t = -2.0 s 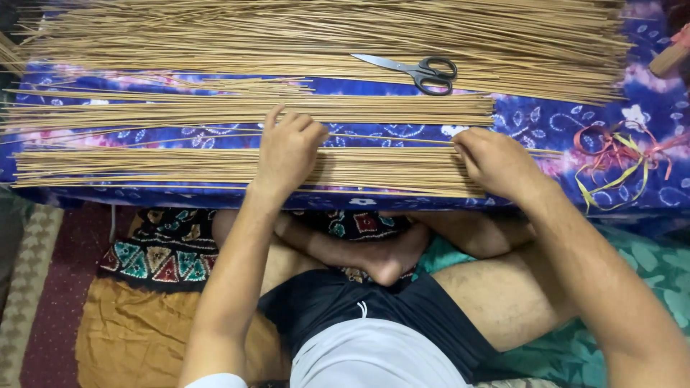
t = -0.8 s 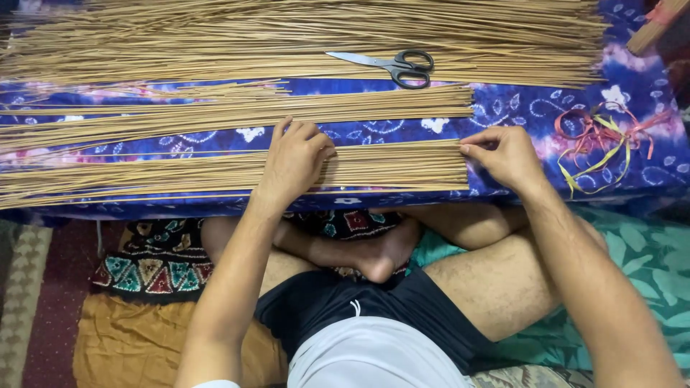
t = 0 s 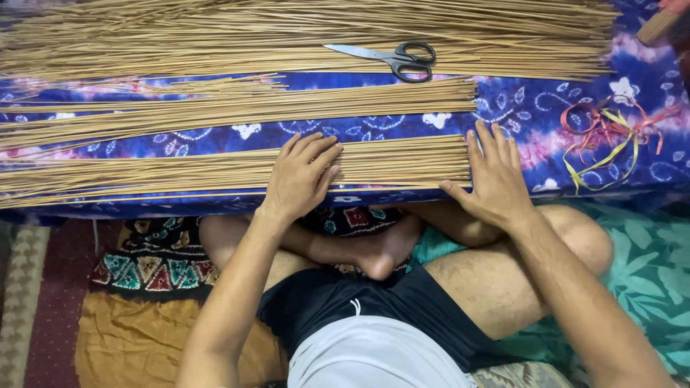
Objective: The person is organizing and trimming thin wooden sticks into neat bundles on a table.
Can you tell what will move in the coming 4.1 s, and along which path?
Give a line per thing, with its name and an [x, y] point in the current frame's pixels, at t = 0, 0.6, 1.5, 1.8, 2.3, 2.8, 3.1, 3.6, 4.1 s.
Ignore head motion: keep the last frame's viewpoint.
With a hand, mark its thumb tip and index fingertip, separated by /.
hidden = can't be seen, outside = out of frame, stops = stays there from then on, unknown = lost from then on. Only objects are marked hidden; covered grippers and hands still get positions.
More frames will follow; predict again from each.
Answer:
thin wooden stick: hidden hidden hidden hidden [230, 127] [230, 144] [230, 145] [229, 145] [229, 139]
left hand: [340, 166]/[342, 145] [332, 151]/[333, 133] [329, 110]/[324, 113] [335, 102]/[326, 103] [310, 115]/[307, 118] [314, 151]/[312, 140] [310, 159]/[313, 142] [314, 162]/[314, 144] [309, 150]/[314, 138]
right hand: [441, 184]/[471, 136] [453, 150]/[469, 114] [413, 108]/[417, 104] [421, 106]/[424, 100] [448, 125]/[445, 121] [451, 139]/[447, 133] stops

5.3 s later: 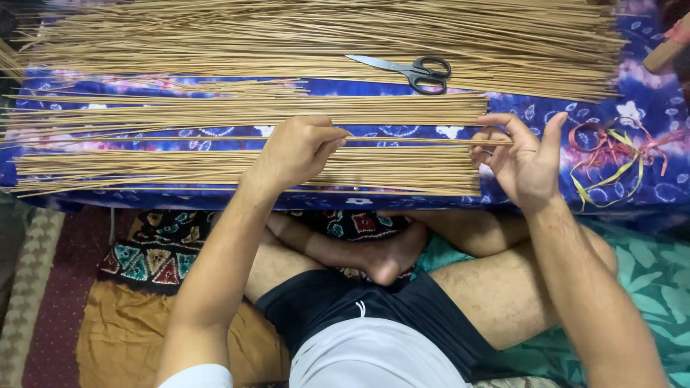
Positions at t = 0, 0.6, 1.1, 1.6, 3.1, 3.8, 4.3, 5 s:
thin wooden stick: [275, 138] [297, 143] [335, 147] [381, 148] [483, 189] [453, 204] [433, 211] [409, 197]
left hand: [342, 140]/[342, 146] [377, 150]/[381, 151] [348, 149]/[349, 150] [365, 148]/[361, 150] [354, 147]/[349, 148] [364, 136]/[352, 112] [360, 115]/[376, 101] [341, 119]/[353, 109]
right hand: [572, 121]/[479, 117] [408, 164]/[399, 156] [442, 162]/[437, 161] [421, 163]/[418, 163] [450, 181]/[437, 172] [423, 167]/[399, 155] [406, 175]/[384, 161] [433, 84]/[437, 71]

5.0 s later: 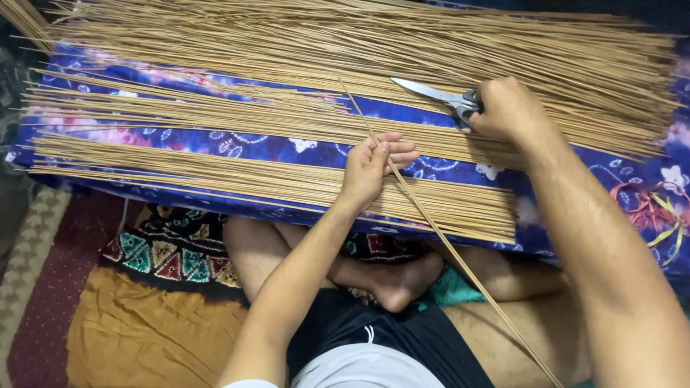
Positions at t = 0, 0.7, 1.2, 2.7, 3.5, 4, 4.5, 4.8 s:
black-handled scissors: [457, 102] [433, 137] [425, 134] [440, 102] stops
thin wooden stick: [440, 234] [448, 238] [449, 239] [480, 274] [532, 233] [459, 195] [365, 164] [331, 168]
left hand: [382, 142]/[395, 134] [393, 147]/[407, 141] [394, 152]/[410, 141] [378, 126]/[391, 116] [415, 186]/[408, 186] [387, 179]/[383, 176] [352, 159]/[349, 159] [419, 193]/[417, 189]
right hand: [478, 120]/[482, 107] [437, 164]/[477, 146] [442, 144]/[462, 129] [422, 185]/[408, 195] [428, 194]/[428, 194] [466, 200]/[465, 200] [502, 202]/[498, 196] [457, 199]/[455, 197]

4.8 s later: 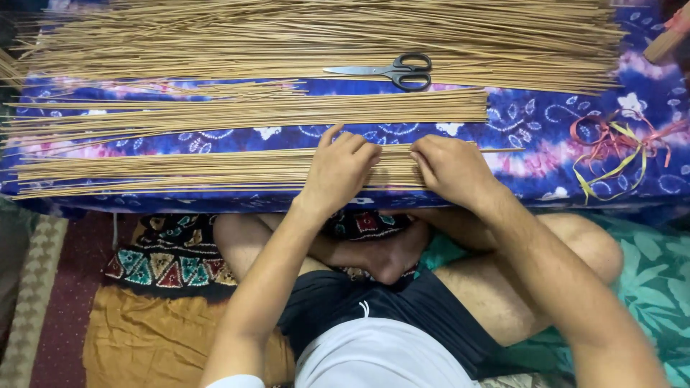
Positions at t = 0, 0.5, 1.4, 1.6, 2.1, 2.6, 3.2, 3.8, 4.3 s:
thin wooden stick: [291, 149] [249, 150] hidden hidden hidden hidden hidden hidden hidden
left hand: [378, 156]/[375, 153] [347, 142]/[344, 143] [341, 157]/[335, 135] [346, 169]/[336, 138] [346, 168]/[336, 139] [347, 168]/[337, 140] [346, 167]/[336, 140] [355, 182]/[339, 140] [354, 186]/[341, 140]
right hand: [417, 157]/[416, 155] [476, 146]/[471, 139] [468, 168]/[487, 132] [449, 182]/[482, 132] [445, 188]/[480, 133] [445, 197]/[484, 138] [449, 202]/[484, 144] [457, 191]/[487, 137] [454, 184]/[483, 130]

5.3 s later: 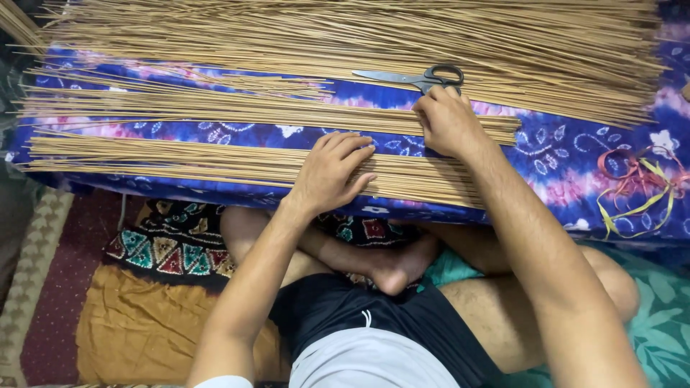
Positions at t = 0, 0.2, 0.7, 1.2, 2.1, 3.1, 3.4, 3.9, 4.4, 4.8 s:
thin wooden stick: hidden [274, 108] [278, 113] [280, 138] [272, 149] [274, 149] [275, 150] [280, 160] [293, 162] [300, 156]
left hand: [373, 174]/[374, 148] [370, 170]/[372, 148] [373, 153]/[373, 133] [367, 142]/[376, 145] [362, 168]/[366, 157] [361, 172]/[362, 165] [362, 170]/[362, 165] [369, 158]/[381, 155] [376, 159]/[379, 163] [401, 164]/[399, 165]
right hand: [424, 120]/[421, 112] [424, 121]/[423, 116] [443, 120]/[438, 117] [478, 162]/[469, 157] [495, 172]/[492, 166] [495, 177]/[492, 173] [495, 178]/[492, 173] [524, 153]/[530, 143] [522, 153]/[536, 136] [470, 172]/[479, 142]

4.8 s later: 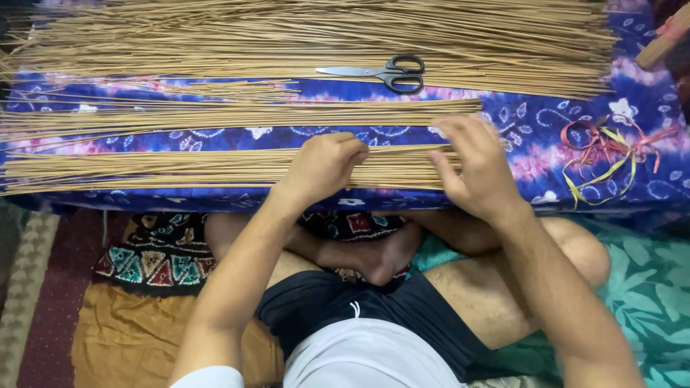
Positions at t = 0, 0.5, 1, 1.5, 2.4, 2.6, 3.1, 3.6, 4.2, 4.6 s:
thin wooden stick: [264, 156] [307, 152] [354, 150] [418, 168] [457, 186] [464, 189] [443, 191] [411, 179] [403, 183] [416, 192]
left hand: [363, 154]/[361, 155] [338, 154]/[336, 156] [366, 156]/[361, 159] [358, 157]/[350, 160] [354, 157]/[348, 156] [344, 155]/[338, 156] [351, 140]/[343, 144] [344, 112]/[357, 98] [332, 111]/[344, 102] [335, 110]/[346, 101]
right hand: [426, 154]/[430, 124] [435, 155]/[430, 155] [394, 165]/[392, 165] [396, 172]/[394, 170] [417, 179]/[411, 175] [419, 183]/[410, 177] [413, 159]/[390, 149] [403, 147]/[388, 133] [415, 83]/[414, 68] [397, 105]/[432, 84]

